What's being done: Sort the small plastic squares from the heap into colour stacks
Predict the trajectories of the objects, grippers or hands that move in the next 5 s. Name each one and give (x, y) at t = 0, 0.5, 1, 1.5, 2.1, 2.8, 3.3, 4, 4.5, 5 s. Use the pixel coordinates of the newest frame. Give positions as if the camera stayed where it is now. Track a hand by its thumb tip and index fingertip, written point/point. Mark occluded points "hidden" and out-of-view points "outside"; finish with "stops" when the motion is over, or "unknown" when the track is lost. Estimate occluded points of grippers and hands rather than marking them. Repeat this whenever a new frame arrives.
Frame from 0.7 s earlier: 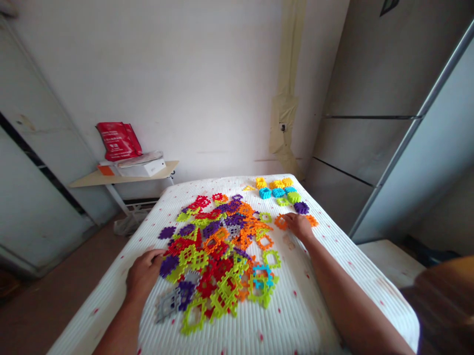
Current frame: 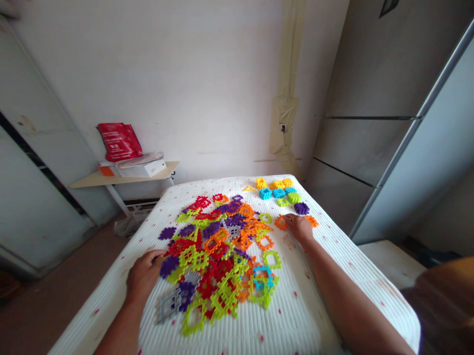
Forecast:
orange plastic square: (281, 223) (281, 222) (280, 223) (280, 223) (278, 223) (291, 213) (309, 219) stops
right hand: (285, 218)/(285, 219) (285, 218)/(285, 220) (285, 218)/(285, 220) (284, 217)/(285, 218) (273, 223)/(284, 221) (292, 220)/(294, 210) (311, 224)/(313, 215) (311, 226)/(312, 221) (307, 221)/(308, 213) (253, 215)/(252, 209)

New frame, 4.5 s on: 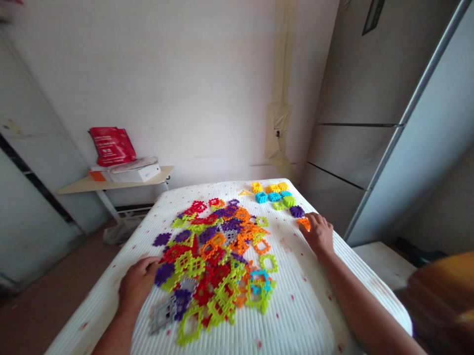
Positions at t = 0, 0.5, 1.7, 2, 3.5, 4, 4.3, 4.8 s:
orange plastic square: (242, 214) (243, 214) (281, 233) (281, 232) (304, 222) stops
right hand: (302, 223)/(303, 216) (250, 219)/(249, 213) (285, 226)/(281, 223) (279, 233)/(285, 229) (304, 224)/(309, 221) stops

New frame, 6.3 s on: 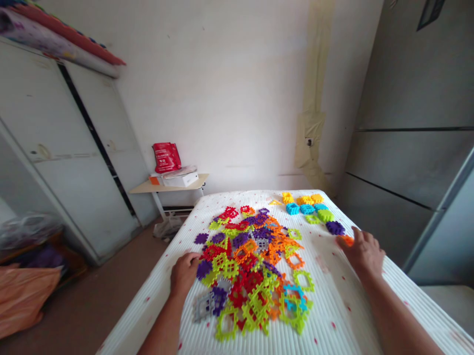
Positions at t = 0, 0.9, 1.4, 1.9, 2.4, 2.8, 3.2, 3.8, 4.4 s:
right hand: (341, 236)/(351, 229) (311, 244)/(309, 239) (312, 245)/(308, 241) (312, 245)/(308, 243) (312, 246)/(309, 245) (312, 247)/(309, 246) (312, 247)/(309, 246) (311, 247)/(309, 248) (295, 249)/(294, 250)

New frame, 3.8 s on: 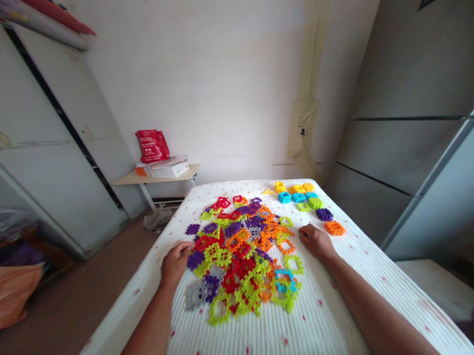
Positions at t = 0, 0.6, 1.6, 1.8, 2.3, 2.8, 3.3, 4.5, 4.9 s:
orange plastic square: (264, 212) (264, 212) hidden hidden (256, 209) (287, 219) (307, 245) (335, 223) (334, 225)
right hand: (302, 234)/(300, 235) (287, 236)/(286, 237) (250, 215)/(249, 217) (251, 214)/(250, 216) (251, 212)/(250, 215) (290, 212)/(290, 216) (308, 224)/(304, 227) (335, 226)/(340, 221) (333, 227)/(339, 224)

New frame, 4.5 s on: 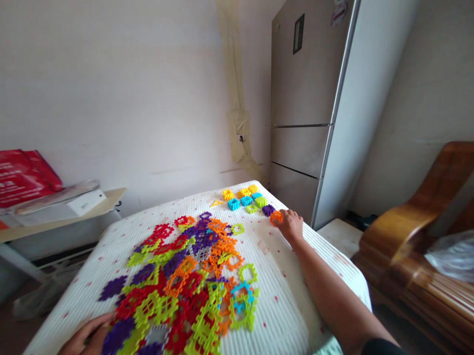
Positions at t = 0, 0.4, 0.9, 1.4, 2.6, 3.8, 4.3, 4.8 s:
right hand: (276, 219)/(279, 214) (276, 221)/(279, 216) (275, 222)/(279, 216) (274, 222)/(280, 217) (224, 254)/(220, 243) (201, 249)/(203, 234) (198, 220)/(194, 218) (180, 220)/(179, 220)

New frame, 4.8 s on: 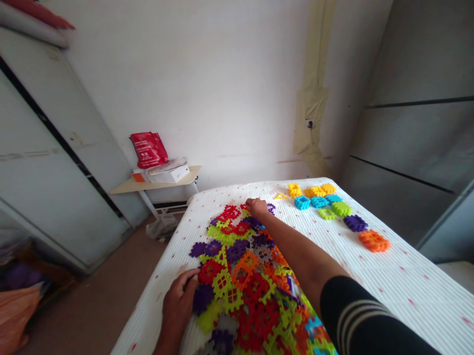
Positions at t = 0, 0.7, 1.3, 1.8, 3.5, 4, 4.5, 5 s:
orange plastic square frame: (246, 207) (248, 209) (251, 200) hidden (377, 236) stops
right hand: (248, 206)/(246, 205) (251, 215)/(246, 206) (257, 203)/(247, 197) (320, 249)/(313, 245) (381, 239)/(379, 232) (379, 241)/(377, 236) (377, 242)/(377, 235) (366, 235)/(364, 228)

